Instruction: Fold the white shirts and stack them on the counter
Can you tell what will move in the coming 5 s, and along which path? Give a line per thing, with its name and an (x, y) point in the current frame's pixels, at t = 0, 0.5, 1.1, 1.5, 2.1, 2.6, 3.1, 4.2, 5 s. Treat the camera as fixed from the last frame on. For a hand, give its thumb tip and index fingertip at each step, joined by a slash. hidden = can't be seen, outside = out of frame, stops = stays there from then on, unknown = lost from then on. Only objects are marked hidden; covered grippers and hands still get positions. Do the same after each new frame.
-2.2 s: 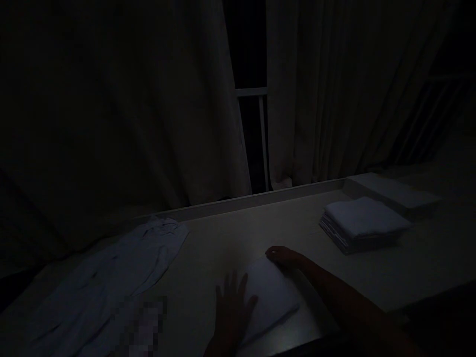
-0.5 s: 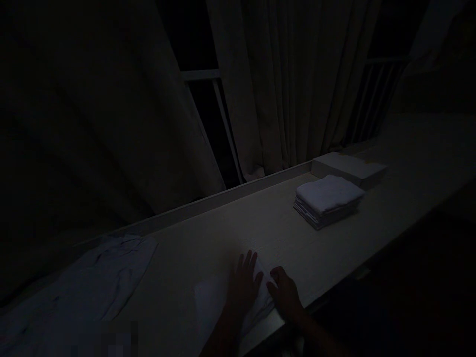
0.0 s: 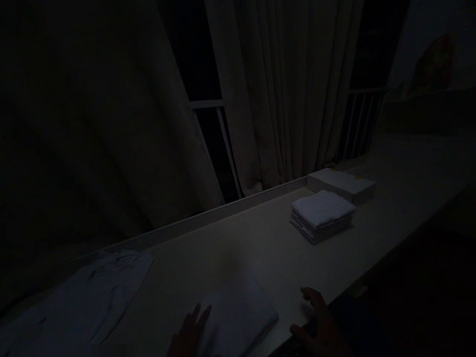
right hand: (296, 324)/(301, 292) (285, 293)/(293, 260) (270, 274)/(273, 248) (273, 289)/(279, 263) (245, 253)/(247, 245) (260, 321)/(247, 305) (233, 297)/(239, 276) (231, 307)/(240, 278) (228, 323)/(230, 295)

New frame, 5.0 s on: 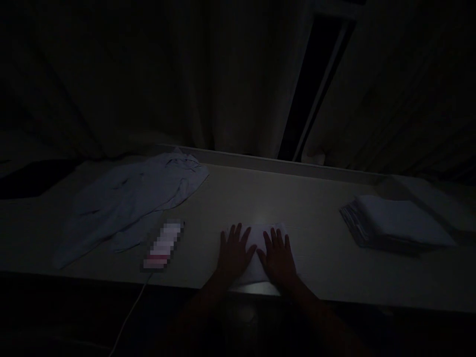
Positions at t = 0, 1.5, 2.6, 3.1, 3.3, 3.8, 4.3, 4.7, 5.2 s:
folded white shirt: (256, 254) (261, 262) (261, 257) (267, 259) (269, 258) (265, 255) (261, 256) (265, 258) (266, 262)
left hand: (254, 246)/(250, 228) (256, 253)/(255, 233) (290, 226)/(282, 218) (303, 234)/(293, 229) (303, 231)/(294, 228) (284, 224)/(280, 215) (249, 283)/(253, 260) (259, 252)/(256, 231) (257, 261)/(252, 237)
right hand: (260, 251)/(266, 233) (283, 237)/(288, 242) (295, 254)/(294, 263) (301, 256)/(301, 259) (302, 256)/(299, 260) (301, 259)/(298, 259) (285, 265)/(293, 245) unknown

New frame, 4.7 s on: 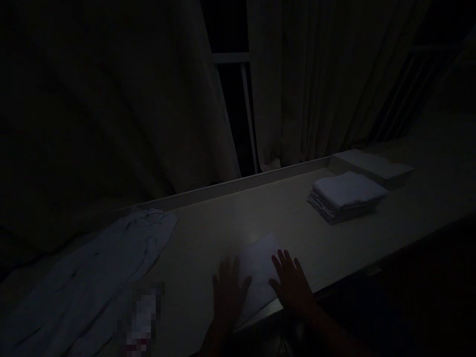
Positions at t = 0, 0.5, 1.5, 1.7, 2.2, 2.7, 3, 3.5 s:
folded white shirt: (258, 279) (262, 282) (268, 296) (264, 302) (259, 297) (262, 283) (263, 282) (271, 281)
left hand: (246, 277)/(237, 258) (247, 288)/(235, 266) (230, 341)/(237, 310) (228, 316)/(233, 289) (221, 291)/(218, 278) (224, 298)/(222, 289) (247, 326)/(232, 303) (249, 329)/(246, 308)

